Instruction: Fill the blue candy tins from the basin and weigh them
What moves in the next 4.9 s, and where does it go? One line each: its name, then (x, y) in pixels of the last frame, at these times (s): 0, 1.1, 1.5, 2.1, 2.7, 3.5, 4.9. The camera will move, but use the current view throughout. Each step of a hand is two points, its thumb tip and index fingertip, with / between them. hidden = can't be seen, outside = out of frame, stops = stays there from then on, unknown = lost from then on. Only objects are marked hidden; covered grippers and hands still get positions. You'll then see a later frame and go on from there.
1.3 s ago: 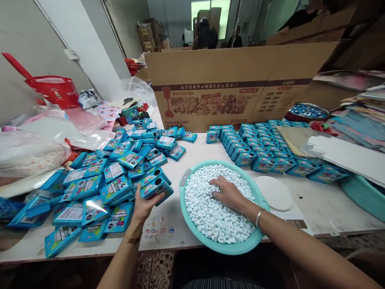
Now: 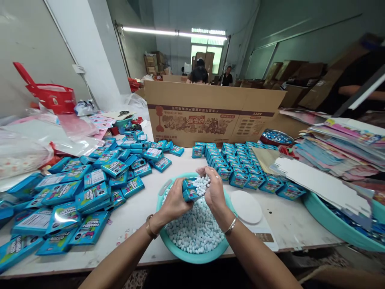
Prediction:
blue candy tin: (191, 184) (172, 172) (169, 171) (184, 190) (186, 190) (189, 189) (190, 190)
blue candy tin: (191, 194) (172, 182) (169, 180) (185, 201) (188, 200) (189, 199) (192, 200)
left hand: (190, 200)/(190, 181) (180, 191)/(170, 174) (177, 187)/(167, 173) (181, 209)/(182, 187) (190, 206)/(186, 185) (189, 208)/(186, 185) (190, 208)/(190, 187)
right hand: (204, 167)/(204, 170) (175, 223)/(172, 209) (173, 216)/(168, 207) (200, 185)/(200, 184) (197, 174)/(196, 172) (208, 168)/(203, 170) (202, 176)/(202, 176)

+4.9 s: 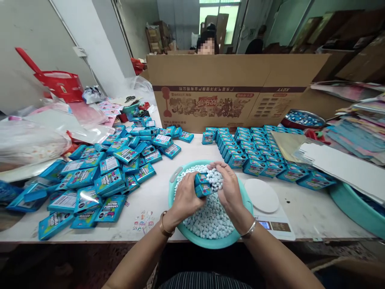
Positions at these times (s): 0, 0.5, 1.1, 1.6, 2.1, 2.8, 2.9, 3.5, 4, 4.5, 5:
blue candy tin: (202, 179) (201, 174) (192, 182) (191, 183) (199, 180) (197, 181) (195, 178) (198, 174) (273, 168) (276, 183) (277, 185)
blue candy tin: (203, 189) (202, 184) (191, 196) (189, 198) (200, 192) (197, 193) (194, 192) (196, 188) (268, 179) (268, 191) (272, 189)
left hand: (202, 197)/(202, 176) (205, 194)/(201, 174) (197, 203)/(189, 177) (196, 206)/(190, 177) (199, 199)/(195, 176) (202, 202)/(194, 175) (201, 203)/(191, 173) (203, 199)/(192, 170) (275, 190)/(267, 168) (267, 198)/(269, 171) (263, 191)/(273, 168)
right hand: (215, 165)/(214, 165) (217, 158)/(210, 161) (213, 190)/(211, 182) (202, 204)/(199, 199) (224, 164)/(222, 168) (231, 163)/(230, 163) (232, 168)/(230, 168) (222, 181)/(220, 183) (208, 198)/(204, 195) (209, 200)/(204, 194) (207, 196)/(202, 187)

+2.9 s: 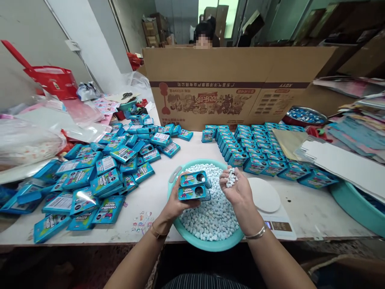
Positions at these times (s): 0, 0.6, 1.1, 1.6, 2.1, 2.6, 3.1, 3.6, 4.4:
blue candy tin: (194, 179) (198, 175) (276, 167) (277, 182) stops
blue candy tin: (194, 193) (196, 189) (270, 179) (270, 190) (273, 189) (212, 161) (181, 174) (197, 177) (199, 178)
handful of pale blue candies: hidden hidden hidden hidden hidden hidden (219, 191) (268, 181) (303, 175)
left hand: (201, 205)/(190, 173) (203, 201)/(192, 171) (277, 190)/(268, 167) (269, 198)/(271, 171) (264, 191)/(275, 168) (212, 165)/(205, 145) (182, 177)/(172, 158) (196, 178)/(192, 166) (204, 182)/(187, 156)
right hand: (232, 168)/(231, 168) (222, 181)/(220, 183) (208, 199)/(204, 195) (209, 200)/(204, 195) (207, 196)/(202, 187) (204, 206)/(205, 198) (216, 178)/(214, 180) (263, 165)/(263, 169) (307, 164)/(308, 166)

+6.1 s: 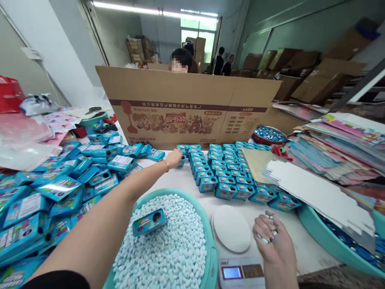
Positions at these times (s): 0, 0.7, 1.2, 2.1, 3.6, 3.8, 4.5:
blue candy tin: (150, 222) (156, 219) (243, 222) (238, 222) stops
handful of pale blue candies: (268, 230) (264, 231) (287, 237) (270, 211) (267, 210) (271, 211) (271, 211)
left hand: (184, 162)/(183, 156) (153, 225)/(158, 212) (242, 226)/(243, 217) unknown
right hand: (267, 216)/(271, 217) (265, 218)/(270, 220) (289, 218)/(294, 224) (270, 196)/(271, 200) (269, 196)/(269, 200) (270, 196)/(272, 202) (273, 196)/(272, 201)

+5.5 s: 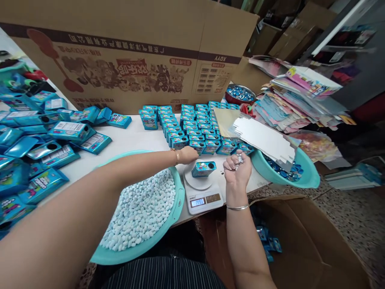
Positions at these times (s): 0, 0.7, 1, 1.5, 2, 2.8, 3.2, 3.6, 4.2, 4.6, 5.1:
handful of pale blue candies: (238, 161) (247, 169) (235, 162) (246, 164) (245, 167) (231, 157) (227, 157) (231, 156) (226, 156) (240, 157) (253, 170)
right hand: (239, 151)/(239, 154) (248, 159)/(248, 162) (236, 153)/(237, 156) (246, 157)/(248, 159) (246, 159)/(247, 162) (232, 149)/(233, 152) (229, 148)/(228, 151) (232, 147)/(233, 150) (227, 147)/(227, 149) (240, 150)/(242, 152) (253, 164)/(255, 166)

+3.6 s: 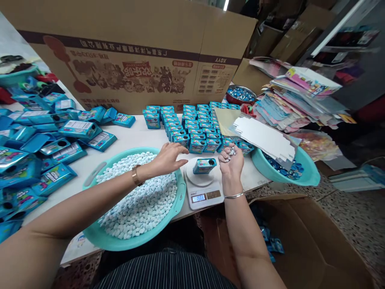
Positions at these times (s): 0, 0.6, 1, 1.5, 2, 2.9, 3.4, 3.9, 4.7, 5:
blue candy tin: (205, 166) (205, 166) (205, 166) (205, 166) (205, 166) (205, 166) (205, 166) (205, 166) (203, 157) (149, 156)
handful of pale blue candies: (230, 153) (226, 152) (239, 154) (252, 166) (225, 155) (256, 169) (246, 170) (245, 170) (248, 172) (237, 168)
left hand: (186, 161)/(187, 155) (202, 166)/(204, 155) (201, 163)/(203, 153) (209, 170)/(210, 152) (209, 170)/(209, 155) (202, 168)/(202, 152) (202, 161)/(204, 161) (175, 163)/(173, 164) (206, 163)/(209, 149) (145, 168)/(161, 144)
right hand: (232, 144)/(232, 147) (227, 144)/(226, 146) (239, 147)/(241, 148) (252, 160)/(254, 162) (227, 147)/(227, 149) (256, 162)/(259, 165) (249, 163)/(249, 166) (247, 163)/(247, 165) (249, 165)/(249, 168) (237, 162)/(239, 164)

